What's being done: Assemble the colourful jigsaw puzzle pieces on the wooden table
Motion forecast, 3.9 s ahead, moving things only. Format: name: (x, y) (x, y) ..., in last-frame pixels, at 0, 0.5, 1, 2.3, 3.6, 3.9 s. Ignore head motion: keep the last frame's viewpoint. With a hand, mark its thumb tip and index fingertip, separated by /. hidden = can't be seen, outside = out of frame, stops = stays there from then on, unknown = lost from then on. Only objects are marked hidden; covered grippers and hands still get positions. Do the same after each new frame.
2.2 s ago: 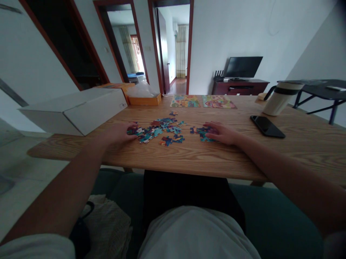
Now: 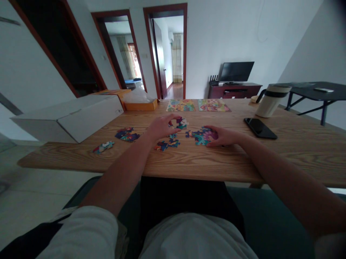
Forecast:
white and purple puzzle piece: (181, 124) (153, 121) hidden hidden hidden hidden
left hand: (180, 130)/(180, 119) (155, 124)/(150, 120) (161, 136)/(163, 127) (147, 141)/(150, 135) (131, 132)/(127, 126) unknown
right hand: (207, 146)/(203, 126) (210, 145)/(205, 129) (211, 145)/(205, 130) (212, 145)/(206, 132) (202, 141)/(199, 132) (206, 141)/(203, 132)

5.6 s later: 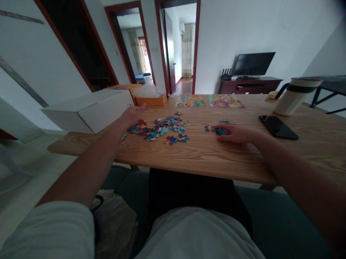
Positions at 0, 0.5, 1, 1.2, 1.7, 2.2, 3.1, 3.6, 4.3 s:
teal and white puzzle piece: (124, 136) (121, 137) (129, 135) (131, 131) (131, 131) hidden hidden hidden hidden
teal and red puzzle piece: hidden (119, 140) (119, 140) (119, 140) (129, 138) stops
left hand: (146, 106)/(141, 118) (120, 138)/(118, 133) (128, 139)/(124, 131) (126, 134)/(120, 127) (127, 143)/(125, 140) (160, 140)/(159, 136) (169, 146)/(170, 141) (168, 140)/(169, 132) (159, 128)/(158, 124)

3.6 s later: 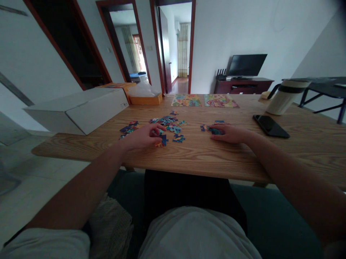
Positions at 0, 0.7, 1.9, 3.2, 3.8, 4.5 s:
partly assembled puzzle section: (217, 129) (217, 129) (219, 130) (212, 139) (216, 139) (216, 139)
blue and teal puzzle piece: (179, 138) (179, 138) (179, 139) (177, 137) (198, 124) (200, 128)
left hand: (164, 141)/(165, 132) (154, 128)/(153, 125) (178, 143)/(182, 141) (174, 143)/(179, 138) (200, 126)/(198, 123) (205, 131)/(203, 128)
right hand: (211, 137)/(207, 129) (211, 137)/(209, 129) (220, 129)/(221, 124) (210, 136)/(209, 129) stops

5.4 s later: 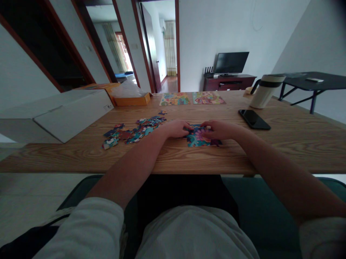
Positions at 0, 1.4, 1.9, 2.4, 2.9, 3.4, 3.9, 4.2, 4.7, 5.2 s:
blue puzzle piece: hidden hidden hidden hidden hidden hidden (169, 111) (171, 117) (176, 125) (182, 130)
left hand: (187, 133)/(194, 131) (162, 125)/(160, 118) (156, 123)/(156, 118) (167, 115)/(165, 111) (164, 117)/(164, 114) unknown
right hand: (201, 134)/(200, 129) (193, 146)/(187, 129) (198, 128)/(195, 122) (197, 125)/(194, 124) (197, 126)/(195, 126) (199, 125)/(197, 127) stops

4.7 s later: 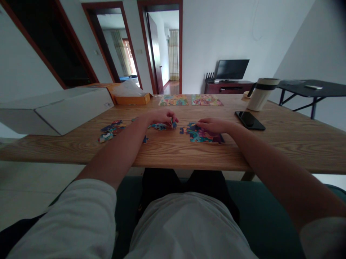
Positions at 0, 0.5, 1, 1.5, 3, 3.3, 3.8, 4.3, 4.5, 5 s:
blue puzzle piece: (173, 124) (178, 128) (179, 130) (181, 128) (159, 109) hidden hidden hidden hidden hidden
left hand: (171, 125)/(173, 123) (174, 127)/(181, 130) (178, 128)/(183, 128) (180, 127)/(179, 124) (158, 109)/(155, 107) (154, 119)/(153, 116) (161, 128)/(152, 125) (157, 120)/(154, 117) (158, 120)/(156, 116) (148, 125)/(149, 119)

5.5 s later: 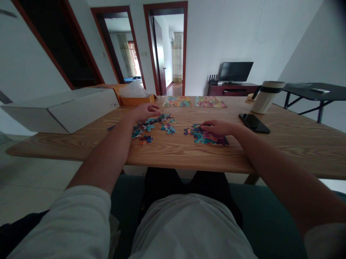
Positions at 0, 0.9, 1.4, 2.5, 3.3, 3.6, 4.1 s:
dark red puzzle piece: hidden hidden (143, 118) (162, 121) (170, 122) stops
left hand: (159, 114)/(157, 109) (156, 121)/(155, 114) (149, 124)/(148, 118) (162, 118)/(161, 119) (144, 128)/(142, 124) (151, 119)/(150, 119) (142, 119)/(141, 115)

